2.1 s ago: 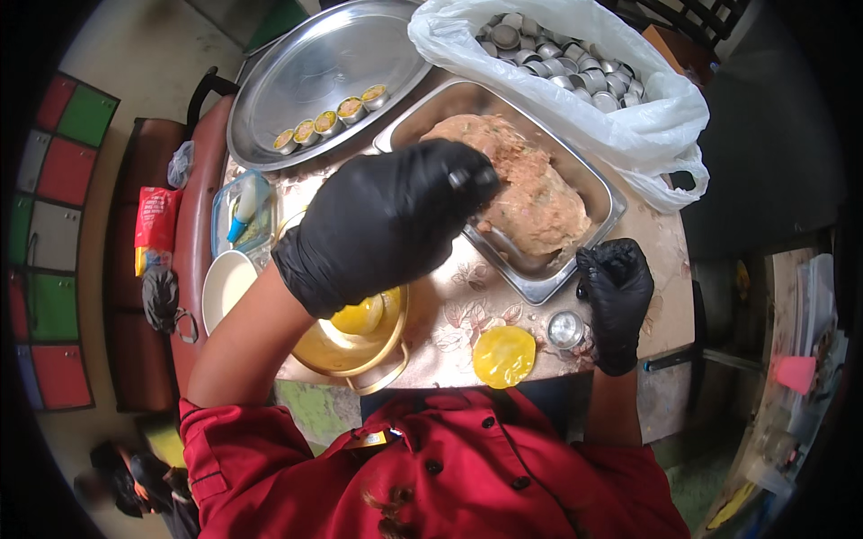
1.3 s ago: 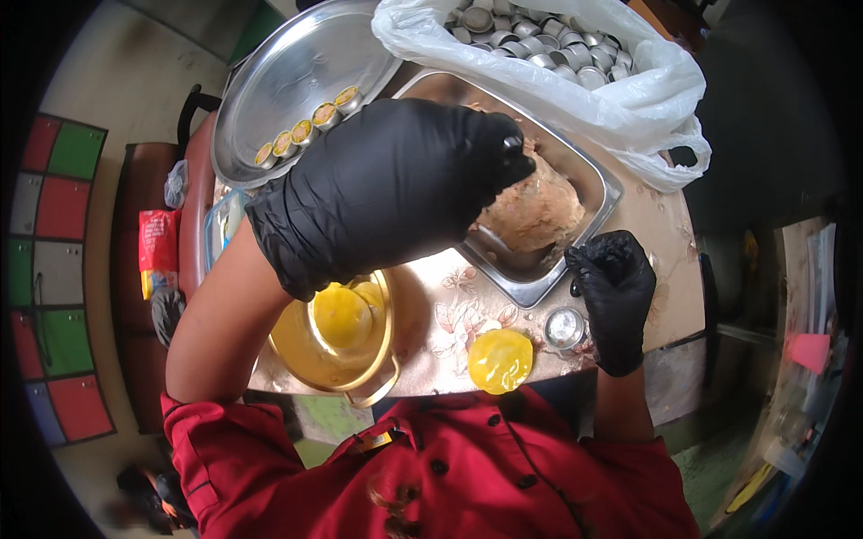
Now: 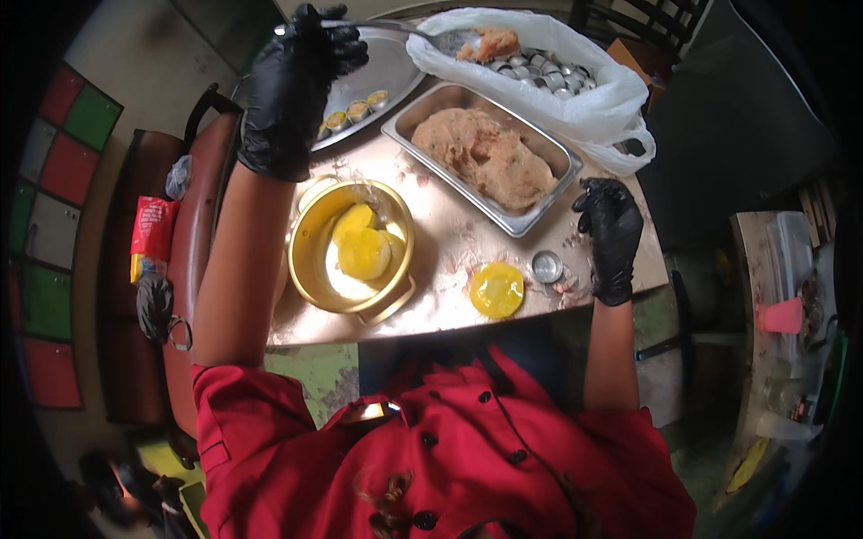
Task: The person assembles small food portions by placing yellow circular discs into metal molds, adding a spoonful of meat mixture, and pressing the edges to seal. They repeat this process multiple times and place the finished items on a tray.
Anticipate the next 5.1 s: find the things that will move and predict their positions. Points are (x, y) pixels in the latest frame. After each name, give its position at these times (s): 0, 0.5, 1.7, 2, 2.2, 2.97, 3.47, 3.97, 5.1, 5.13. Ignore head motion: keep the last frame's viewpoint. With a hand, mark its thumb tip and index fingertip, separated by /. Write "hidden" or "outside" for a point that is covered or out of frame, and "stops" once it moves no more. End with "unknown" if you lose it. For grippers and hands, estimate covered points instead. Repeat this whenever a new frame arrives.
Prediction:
metal spoon: (384, 27) (446, 277) (456, 258) (451, 259) (436, 261) (450, 277) (399, 237) hidden (435, 151) (434, 152)
scoop of minced meat filling: (489, 44) (498, 281) hidden hidden hidden (496, 293) stops
left hand: (298, 15)/(337, 14) (416, 265)/(435, 248) (453, 231)/(451, 231) (447, 235)/(445, 231) (427, 238)/(426, 228) (441, 268)/(446, 261) (319, 211)/(349, 207) (482, 100)/(485, 86) (382, 147)/(401, 141) (383, 149)/(401, 144)
right hand: (589, 191)/(584, 187) (542, 278)/(529, 252) (490, 290)/(492, 282) (499, 283)/(500, 279) (504, 284)/(506, 277) (518, 293)/(527, 295) (544, 271)/(548, 259) (542, 229)/(553, 195) (510, 167)/(530, 158) (513, 168)/(530, 159)

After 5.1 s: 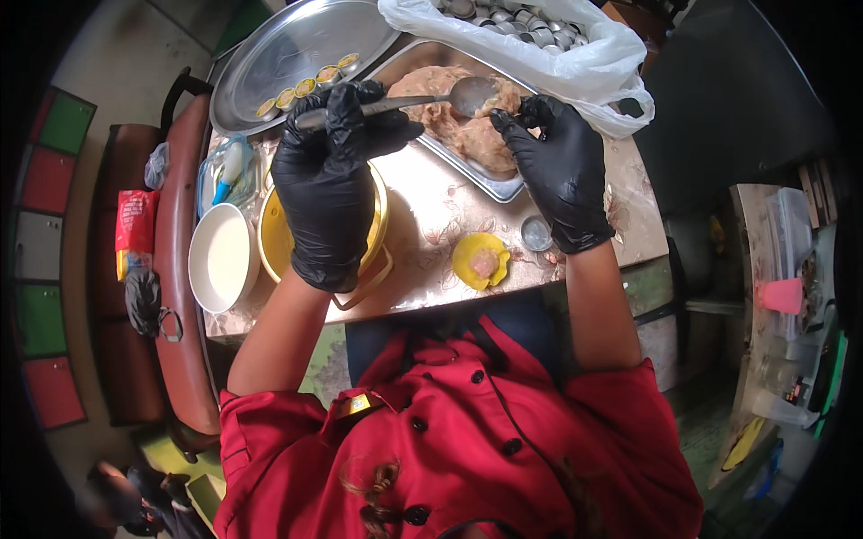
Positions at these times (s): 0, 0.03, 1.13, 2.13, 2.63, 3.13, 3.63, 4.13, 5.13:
metal spoon: (407, 101) (407, 102) (416, 112) (452, 114) (418, 102) (388, 119) (406, 250) (399, 256) (452, 124)
left hand: (345, 99)/(368, 92) (346, 102)/(368, 96) (346, 101)/(371, 102) (434, 139)/(433, 123) (367, 77)/(388, 86) (300, 113)/(337, 112) (367, 259)/(380, 238) (344, 257)/(355, 235) (452, 252)/(446, 278)
right hand: (496, 119)/(519, 110) (500, 120)/(519, 111) (529, 134)/(525, 98) (524, 142)/(532, 120) (510, 126)/(508, 103) (554, 144)/(541, 115) (513, 266)/(490, 238) (529, 249)/(512, 227) (510, 245)/(516, 237)

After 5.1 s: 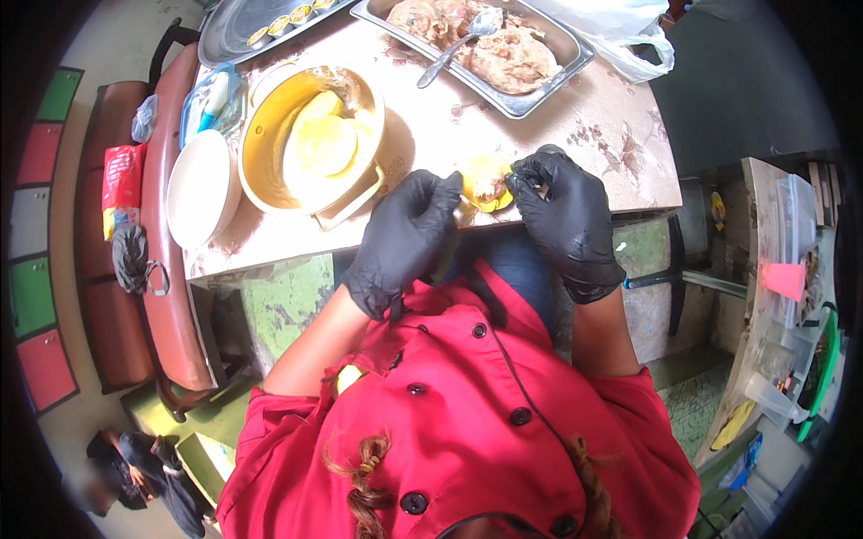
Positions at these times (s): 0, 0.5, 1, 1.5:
round yellow dumpling wrapper: (487, 183) (494, 181) (510, 179) (485, 186)
scoop of minced meat filling: (488, 185) (494, 181) (507, 176) (482, 178)
left hand: (452, 181)/(444, 212) (462, 169)/(467, 188) (459, 188)/(477, 165) (445, 183)/(472, 138)
right hand: (515, 180)/(522, 172) (524, 171)/(525, 172) (556, 191)/(539, 173) (494, 234)/(515, 201)

